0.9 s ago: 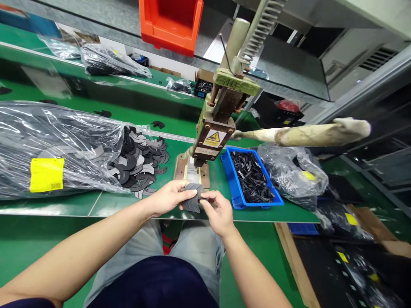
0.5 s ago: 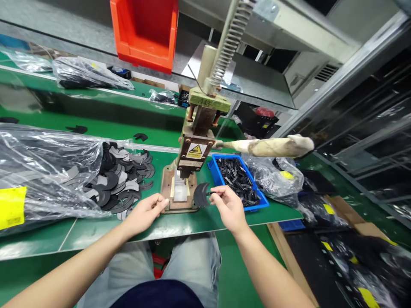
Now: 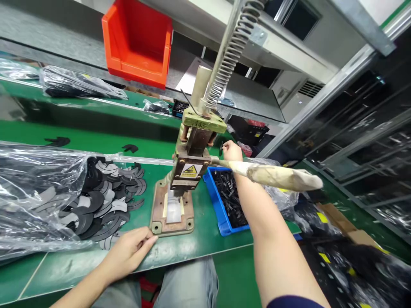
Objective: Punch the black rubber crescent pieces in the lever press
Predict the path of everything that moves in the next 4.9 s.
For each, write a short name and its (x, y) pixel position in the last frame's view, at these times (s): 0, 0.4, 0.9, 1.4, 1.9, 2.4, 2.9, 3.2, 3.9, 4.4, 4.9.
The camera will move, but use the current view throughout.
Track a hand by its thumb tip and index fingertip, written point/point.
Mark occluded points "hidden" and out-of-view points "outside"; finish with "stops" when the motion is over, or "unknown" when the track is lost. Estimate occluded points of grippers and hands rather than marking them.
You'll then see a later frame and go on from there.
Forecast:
tape-wrapped press lever: (270, 175) (270, 175) (270, 175) (270, 175) (270, 175) (270, 175) (270, 175) (269, 177) (219, 206) stops
joined black rubber crescent piece: (222, 149) hidden hidden hidden hidden hidden (158, 167) stops
small black plastic clip: hidden hidden hidden (233, 192) (189, 233) (176, 248) (170, 223) (170, 197) (169, 196) hidden hidden
left hand: (155, 238)/(149, 247) (154, 240)/(149, 248) (156, 243)/(149, 250) (155, 244)/(148, 251) (171, 246)/(170, 241) (174, 258)/(175, 250) (168, 234)/(168, 222) (168, 199)/(167, 199) (157, 188)/(159, 185) (127, 176)/(132, 169) (137, 183)/(140, 180)
right hand: (220, 146)/(223, 145) (228, 158)/(231, 156) (223, 200)/(227, 194) (228, 193)/(230, 189) (194, 233)/(195, 227) (180, 248)/(180, 243) (192, 234)/(189, 223) (281, 208)/(283, 172) (217, 240)/(221, 249) stops

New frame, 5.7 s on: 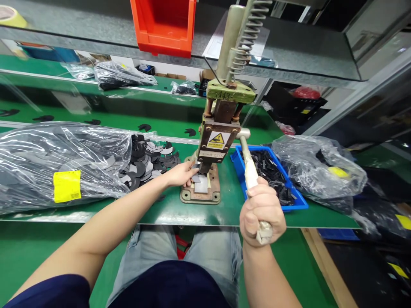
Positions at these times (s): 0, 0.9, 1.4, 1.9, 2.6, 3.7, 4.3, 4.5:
black and grey rubber crescent: hidden hidden (177, 156) (185, 163) (190, 173) (192, 167) stops
left hand: (202, 171)/(196, 172) (175, 156)/(176, 154) (178, 166)/(181, 156) (189, 164)/(179, 165) (195, 169)/(189, 171) (195, 171)/(191, 172) stops

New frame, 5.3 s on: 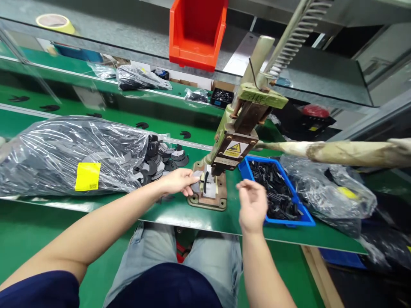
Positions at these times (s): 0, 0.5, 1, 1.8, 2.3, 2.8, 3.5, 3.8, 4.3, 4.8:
small black plastic clip: (205, 182) (216, 206) (212, 206) (231, 199) hidden hidden hidden hidden hidden hidden
black rubber crescent: (205, 180) (212, 204) (210, 197) (226, 199) hidden hidden hidden hidden hidden hidden
black and grey rubber crescent: (196, 181) (201, 202) (205, 196) (224, 198) hidden hidden hidden hidden hidden hidden
small black plastic clip: hidden hidden hidden hidden hidden hidden hidden hidden (285, 185) (217, 226)
left hand: (204, 178)/(193, 182) (212, 199)/(199, 204) (208, 202)/(198, 203) (204, 204)/(195, 210) (198, 213)/(191, 216) (199, 213)/(192, 215) (200, 214)/(193, 215) (198, 214)/(192, 215) (198, 212)/(192, 213) (212, 230)/(217, 223)
right hand: (243, 188)/(247, 180) (207, 203)/(207, 202) (210, 208)/(208, 205) (236, 199)/(233, 198) (265, 134)/(269, 132) (264, 184)/(267, 180) (264, 195)/(269, 191) (263, 196)/(267, 192) (280, 186)/(278, 185) (218, 229)/(218, 222)

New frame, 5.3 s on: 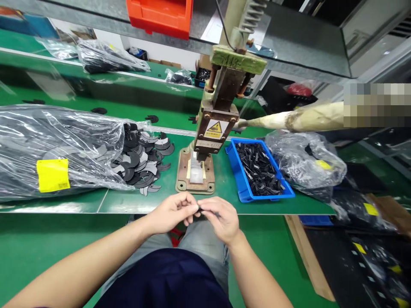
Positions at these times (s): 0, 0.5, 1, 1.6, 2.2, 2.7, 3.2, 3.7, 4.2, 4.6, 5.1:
tape-wrapped press lever: (321, 116) (321, 116) (285, 151) (248, 162) stops
small black plastic clip: (200, 210) (188, 168) (196, 165) hidden hidden hidden hidden hidden hidden hidden hidden
black rubber crescent: hidden hidden hidden hidden (171, 147) (172, 146) (172, 170) (174, 169) (190, 166) (193, 163) (197, 163)
left hand: (198, 210)/(195, 211) (189, 170)/(186, 169) (193, 165)/(197, 167) (170, 149)/(168, 144) (170, 156)/(168, 150) (169, 155)/(171, 152) (174, 171)/(173, 170) (175, 171)/(176, 169) (196, 160)/(188, 160) (199, 164)/(195, 162) (192, 155)/(188, 156)
right hand: (204, 212)/(201, 207) (258, 170)/(262, 156) (289, 164)/(284, 169) (242, 194)/(242, 201) stops

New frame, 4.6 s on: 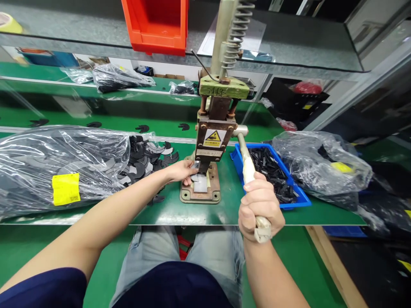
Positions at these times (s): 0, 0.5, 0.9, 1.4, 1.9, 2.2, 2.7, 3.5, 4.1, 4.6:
tape-wrapped press lever: (249, 171) (249, 170) (247, 170) (248, 171) (246, 170) (246, 170) (246, 169) (265, 164) (317, 123) (317, 123)
small black plastic clip: hidden hidden hidden hidden hidden hidden hidden (200, 174) (198, 200) (198, 202)
black rubber crescent: (196, 171) (199, 172) (199, 172) (199, 172) (199, 172) (199, 172) (199, 172) (198, 172) (194, 202) (191, 203)
black and grey rubber crescent: hidden hidden (173, 157) (174, 156) (188, 164) (190, 168) (192, 167) (192, 172) (185, 199) (186, 201)
left hand: (202, 172)/(198, 170) (194, 163)/(190, 165) (166, 178)/(166, 170) (173, 172)/(170, 169) (191, 166)/(182, 166) (196, 170)/(188, 169) (196, 170)/(190, 169) (198, 170)/(190, 170) (191, 193)/(183, 197) (194, 194)/(184, 195)
right hand: (244, 205)/(246, 213) (244, 206)/(246, 212) (243, 205)/(246, 211) (243, 205)/(246, 211) (243, 205)/(246, 211) (243, 205)/(246, 211) (244, 206)/(246, 211) (268, 181)/(281, 169) (189, 201)/(193, 198) (196, 205)/(194, 200)

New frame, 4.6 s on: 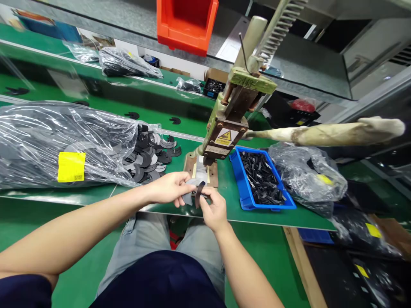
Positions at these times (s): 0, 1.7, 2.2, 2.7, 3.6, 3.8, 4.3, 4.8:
tape-wrapped press lever: (321, 135) (321, 135) (321, 135) (321, 135) (321, 135) (321, 135) (326, 137) (259, 169)
black rubber crescent: (198, 193) hidden hidden hidden (248, 143) (248, 143) hidden hidden
small black plastic clip: hidden hidden hidden hidden (208, 206) (207, 207) (198, 168) (202, 168)
left hand: (201, 186)/(190, 186) (190, 207)/(184, 212) (191, 209)/(185, 213) (192, 207)/(186, 212) (204, 211)/(208, 206) (203, 211)/(206, 207) (193, 168)/(195, 169) (196, 169)/(201, 171)

